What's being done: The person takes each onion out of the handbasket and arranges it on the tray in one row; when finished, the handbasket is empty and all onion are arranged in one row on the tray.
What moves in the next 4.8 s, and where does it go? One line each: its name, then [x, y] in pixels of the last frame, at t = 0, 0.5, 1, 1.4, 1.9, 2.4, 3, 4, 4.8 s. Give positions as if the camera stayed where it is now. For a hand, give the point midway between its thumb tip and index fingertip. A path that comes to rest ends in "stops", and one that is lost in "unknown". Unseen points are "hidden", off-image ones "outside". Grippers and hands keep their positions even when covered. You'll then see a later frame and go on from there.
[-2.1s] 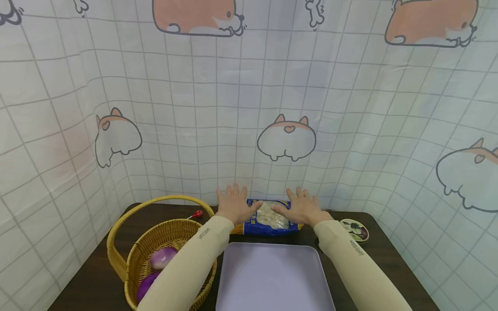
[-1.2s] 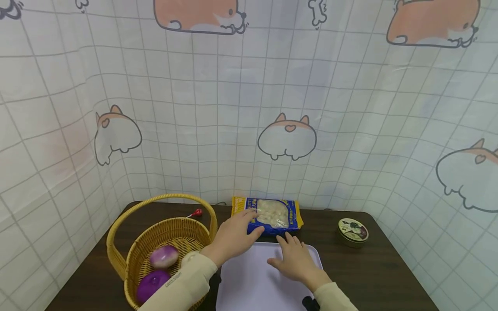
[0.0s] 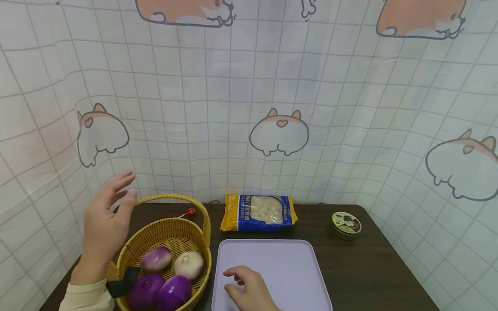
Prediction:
purple onion: [174, 293] [174, 293] [174, 293] [174, 293] [174, 293] [174, 293] [168, 293] [172, 286] [201, 263]
left hand: [139, 182] [131, 214] [133, 237] [140, 249] [140, 254] stops
right hand: [225, 274] [213, 266] [205, 269] [199, 270] [190, 275] [175, 282] [171, 284] [172, 279] [200, 253]

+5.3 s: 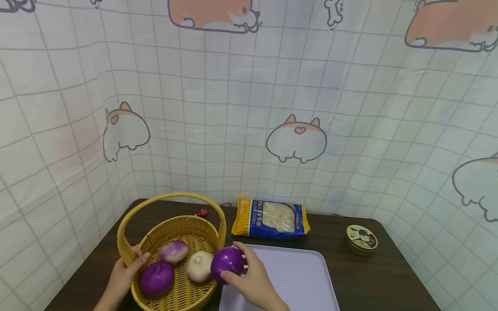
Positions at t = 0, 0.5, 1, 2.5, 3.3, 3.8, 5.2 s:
purple onion: [228, 265] [240, 267] [243, 272] [237, 266] stops
right hand: [228, 251] [240, 254] [241, 260] [239, 262] [242, 260] [242, 250] [197, 259]

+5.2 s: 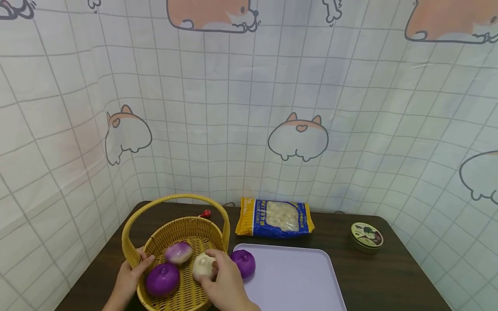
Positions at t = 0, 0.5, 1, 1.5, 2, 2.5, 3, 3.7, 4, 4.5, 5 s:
white onion with purple tinge: [205, 267] [202, 267] [196, 271] [190, 280] [191, 275] [196, 268] [216, 269] [236, 267] [249, 264] [277, 256] [285, 264]
right hand: [202, 260] [196, 259] [196, 264] [189, 274] [188, 270] [191, 260] [212, 260] [234, 257] [245, 253] [274, 245] [281, 254]

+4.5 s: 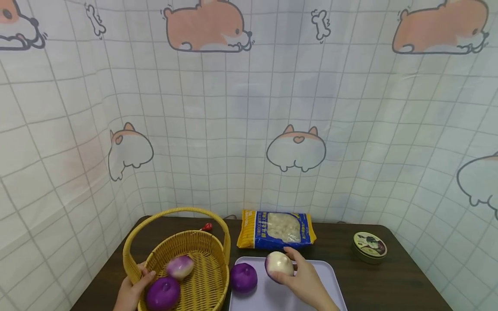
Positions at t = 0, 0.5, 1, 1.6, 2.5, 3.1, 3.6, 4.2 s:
white onion with purple tinge: [279, 267] [287, 276] [283, 278] [277, 277] [272, 278] stops
right hand: [275, 256] [282, 265] [277, 269] [272, 272] [269, 272] [271, 271] [270, 257] [230, 279]

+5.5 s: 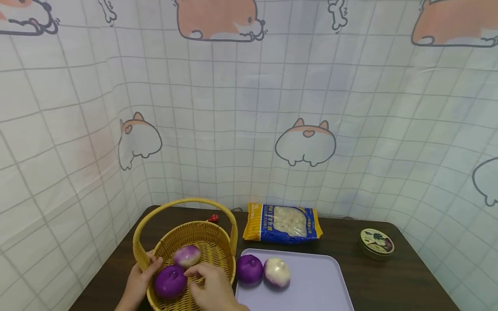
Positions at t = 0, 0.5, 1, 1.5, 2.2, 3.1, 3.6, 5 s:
purple onion: [170, 282] [170, 282] [170, 285] [171, 292] [172, 294] [181, 288] [199, 283] [256, 268]
right hand: [188, 274] [178, 275] [174, 283] [175, 286] [175, 288] [180, 280] [198, 275] [254, 261]

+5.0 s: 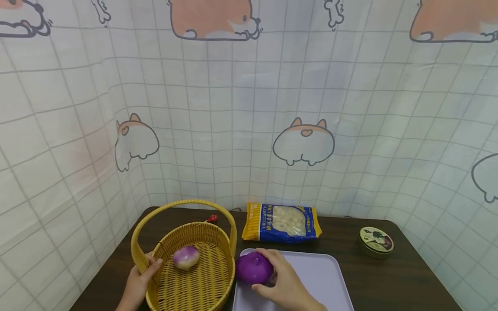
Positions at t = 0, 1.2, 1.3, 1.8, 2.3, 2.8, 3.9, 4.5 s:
purple onion: [254, 269] [305, 260] [307, 262] [309, 272] [309, 274] [305, 275] [305, 276] [304, 279]
right hand: [252, 262] [298, 253] [300, 255] [303, 265] [304, 268] [302, 270] [300, 270] [298, 250]

